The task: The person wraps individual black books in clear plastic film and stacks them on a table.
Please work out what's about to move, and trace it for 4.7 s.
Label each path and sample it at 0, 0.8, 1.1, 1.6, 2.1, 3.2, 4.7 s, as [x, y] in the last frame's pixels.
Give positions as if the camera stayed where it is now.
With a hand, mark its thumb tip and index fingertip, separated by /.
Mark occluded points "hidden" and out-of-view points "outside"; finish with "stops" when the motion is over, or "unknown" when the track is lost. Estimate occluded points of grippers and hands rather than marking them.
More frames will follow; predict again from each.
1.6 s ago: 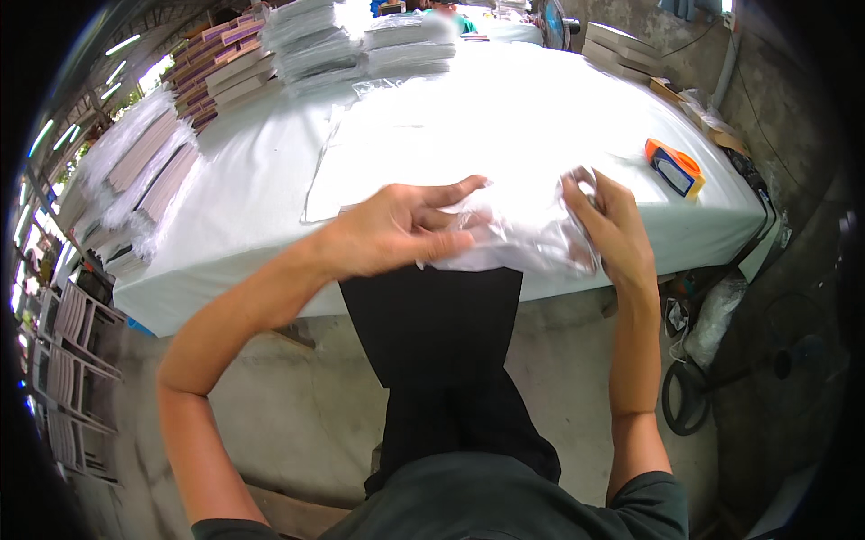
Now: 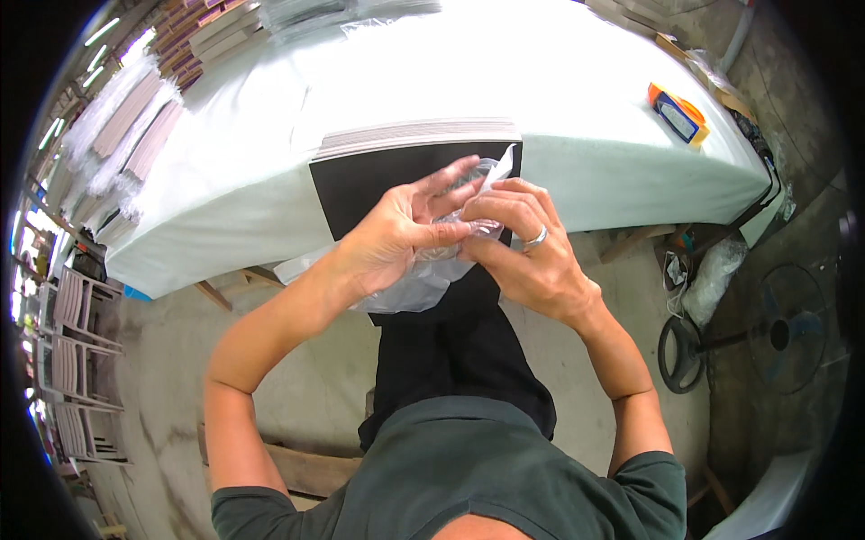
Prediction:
clear plastic bag: [419, 263] [471, 280] [408, 273] [367, 263] [443, 281] [425, 242] [439, 409]
thin black and white book: [406, 216] [406, 216] [406, 216] [406, 216] [406, 216] [425, 252] [439, 409]
left hand: [471, 226]/[479, 170] [464, 286]/[477, 290] [238, 261]/[250, 242] [234, 258]/[241, 221] [332, 283]/[346, 256] [354, 299]/[362, 297] [337, 125]/[350, 95]
right hand: [484, 254]/[479, 244] [502, 232]/[512, 216] [560, 189]/[513, 196] [522, 216]/[501, 226] [525, 222]/[524, 192] [515, 259]/[505, 250] [488, 84]/[489, 71]

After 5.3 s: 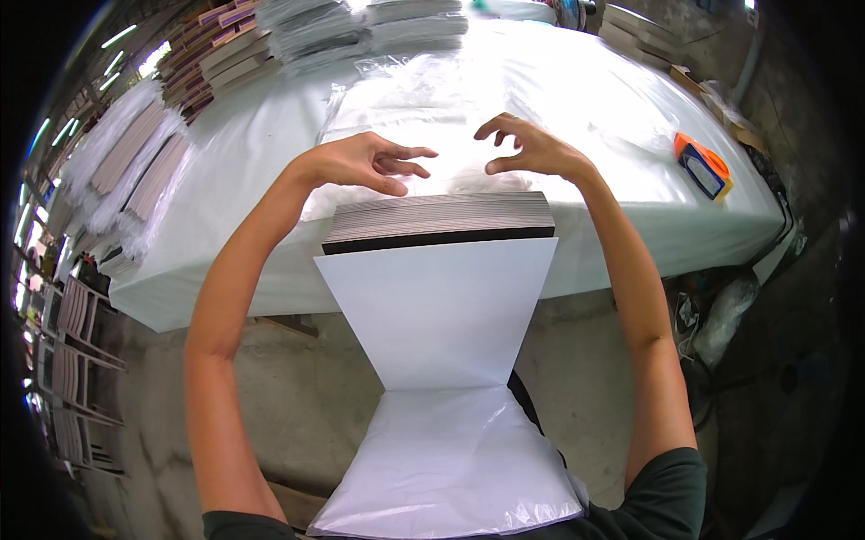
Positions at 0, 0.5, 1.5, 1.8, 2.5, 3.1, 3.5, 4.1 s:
clear plastic bag: [432, 146] [450, 147] [462, 295] [444, 323] [500, 384] [312, 411] [415, 392] [440, 345]
left hand: [407, 199]/[428, 153] [446, 165]/[449, 140] [507, 238]/[528, 238] [498, 343]/[513, 343] [520, 413]/[513, 394] [245, 374]/[242, 380] [293, 347]/[290, 348] [303, 297]/[289, 261]
right hand: [487, 173]/[485, 146] [473, 141]/[472, 127] [546, 219]/[556, 180] [514, 395]/[515, 382] [488, 347]/[524, 329] [489, 400]/[480, 397] [550, 406]/[531, 406] [556, 276]/[558, 230]

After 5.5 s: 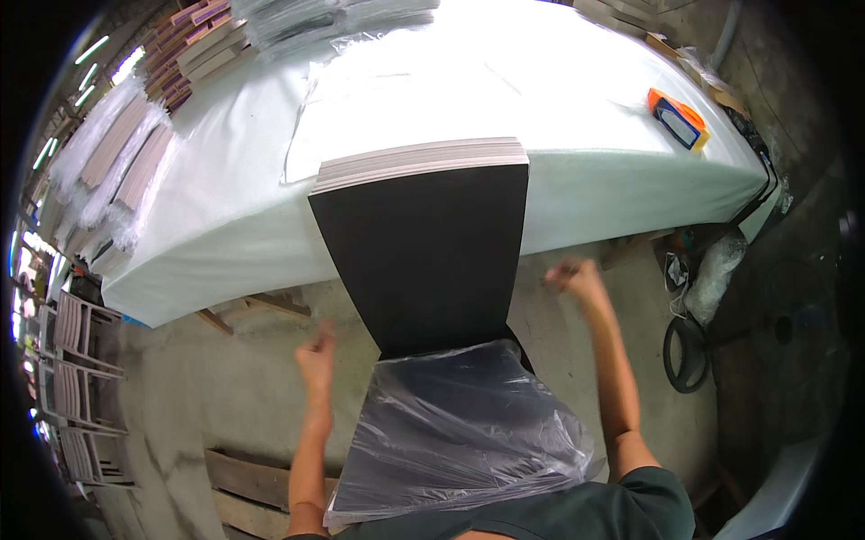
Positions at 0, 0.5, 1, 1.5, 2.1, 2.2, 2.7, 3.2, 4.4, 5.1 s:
clear plastic bag: hidden [415, 105] [424, 108] [426, 106] [429, 96] [429, 91] [428, 85] [443, 248] [418, 272] [445, 266]
left hand: [327, 332]/[327, 324] [385, 123]/[385, 123] [395, 129]/[398, 119] [409, 109]/[409, 93] [416, 107]/[418, 93] [410, 97]/[422, 82] [407, 64]/[403, 89] [488, 277]/[512, 249] [429, 224]/[439, 191] [449, 233]/[458, 207]
right hand: [551, 276]/[554, 274] [461, 122]/[461, 117] [449, 100]/[459, 109] [445, 114]/[455, 114] [443, 52]/[452, 79] [441, 76]/[443, 69] [447, 69]/[456, 63] [477, 75]/[471, 66] [474, 176]/[488, 193] [485, 171]/[496, 182]

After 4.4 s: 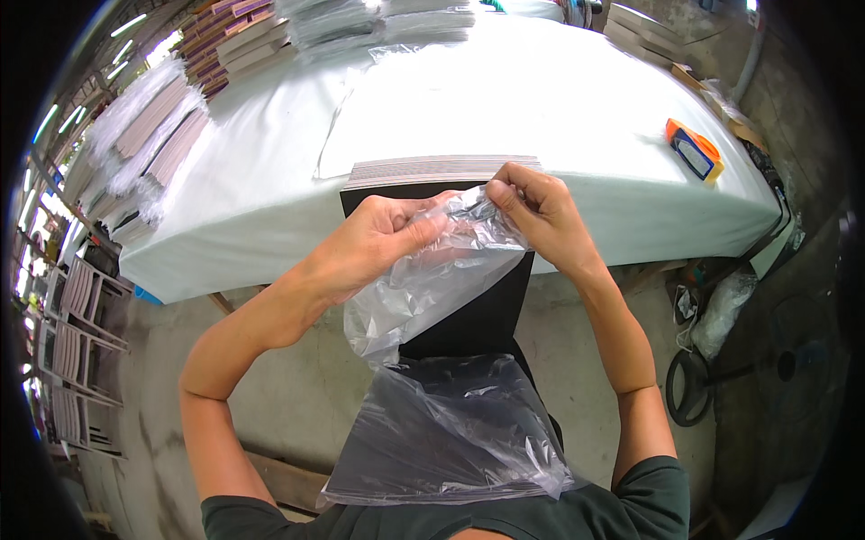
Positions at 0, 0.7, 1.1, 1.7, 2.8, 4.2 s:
clear plastic bag: [432, 270] [457, 268] [425, 283] [416, 295] [475, 328] [438, 324]
left hand: [446, 227]/[458, 200] [464, 236]/[474, 216] [449, 217]/[465, 200] [446, 225]/[471, 213] [455, 331]/[486, 285] [385, 301]/[400, 296]
right hand: [490, 188]/[502, 205] [501, 185]/[510, 197] [480, 252]/[484, 237] [477, 292]/[476, 286] [543, 235]/[550, 226] [497, 300]/[487, 307]

